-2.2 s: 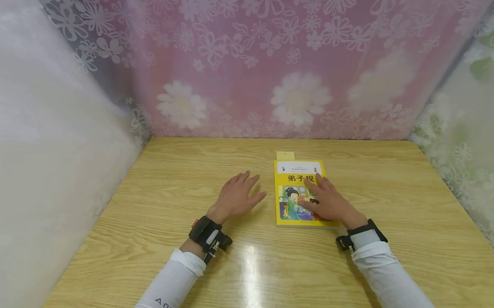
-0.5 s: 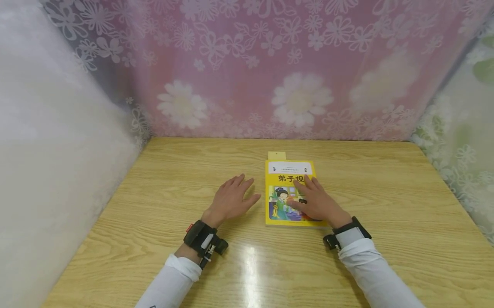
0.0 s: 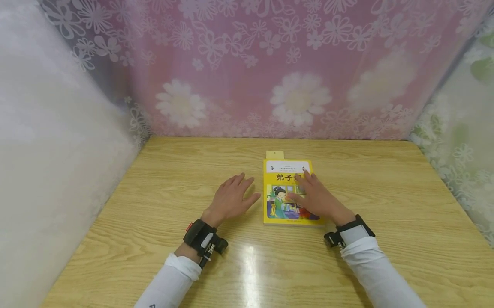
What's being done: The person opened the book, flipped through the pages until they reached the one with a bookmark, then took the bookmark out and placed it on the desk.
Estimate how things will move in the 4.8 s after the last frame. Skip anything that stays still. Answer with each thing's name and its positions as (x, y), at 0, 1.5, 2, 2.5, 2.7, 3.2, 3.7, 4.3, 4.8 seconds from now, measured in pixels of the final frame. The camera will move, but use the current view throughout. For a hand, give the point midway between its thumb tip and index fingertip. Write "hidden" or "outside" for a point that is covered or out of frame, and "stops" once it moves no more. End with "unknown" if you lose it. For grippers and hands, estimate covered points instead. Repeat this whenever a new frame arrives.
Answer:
yellow children's book: (290, 192) (291, 191) (291, 190) (287, 190) (288, 190) (286, 192) (282, 192) (272, 190) (268, 189)
right hand: (296, 185) (314, 184) (314, 171) (305, 162) (295, 163) (277, 165) (266, 172) (265, 180) (282, 184)

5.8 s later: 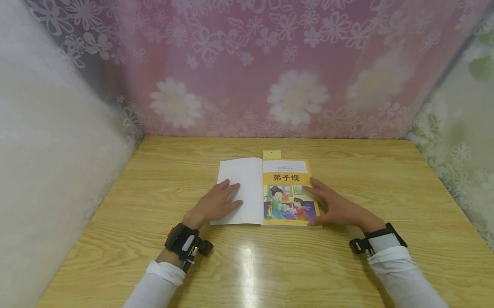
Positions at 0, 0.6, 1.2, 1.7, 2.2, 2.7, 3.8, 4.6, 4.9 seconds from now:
left hand: (243, 193) (246, 197) (262, 199) (278, 211) (269, 204) (257, 190) (249, 205) (248, 210) (251, 210)
right hand: (310, 204) (310, 206) (308, 199) (304, 196) (299, 189) (303, 186) (307, 199) unknown

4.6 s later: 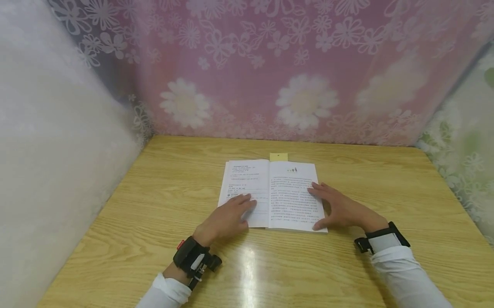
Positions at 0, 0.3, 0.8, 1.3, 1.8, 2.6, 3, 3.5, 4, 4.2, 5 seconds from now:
left hand: (254, 212) (257, 212) (277, 218) (277, 211) (273, 199) (247, 192) (254, 195) (259, 207) (271, 209) (279, 212) (270, 202)

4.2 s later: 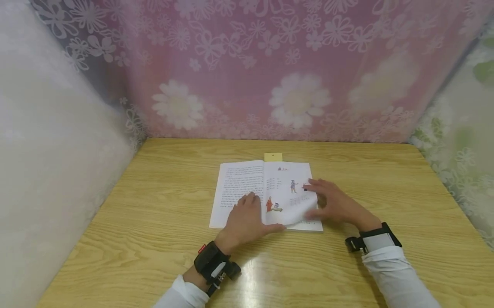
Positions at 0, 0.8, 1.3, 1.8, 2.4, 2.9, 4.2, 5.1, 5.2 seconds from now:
left hand: (274, 212) (264, 203) (246, 195) (241, 195) (252, 202) (259, 208) (269, 209) (243, 197) (240, 197)

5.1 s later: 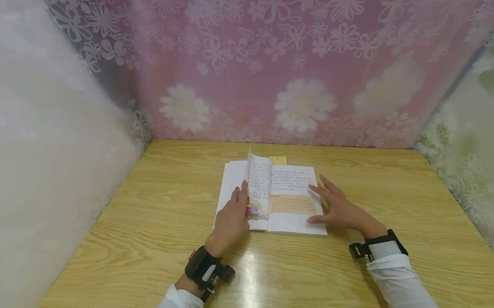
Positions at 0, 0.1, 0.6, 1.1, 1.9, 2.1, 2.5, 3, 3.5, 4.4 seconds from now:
left hand: (247, 199) (245, 199) (252, 204) (259, 208) (278, 220) (279, 216) (275, 214) (268, 204) (246, 198) (258, 205)

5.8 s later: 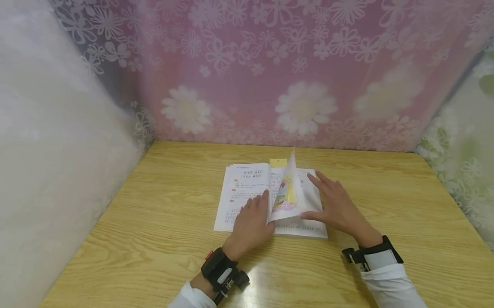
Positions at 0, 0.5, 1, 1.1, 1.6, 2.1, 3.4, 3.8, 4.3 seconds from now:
left hand: (272, 205) (249, 197) (247, 195) (247, 194) (254, 203) (261, 211) (282, 221) (280, 220) (271, 210)

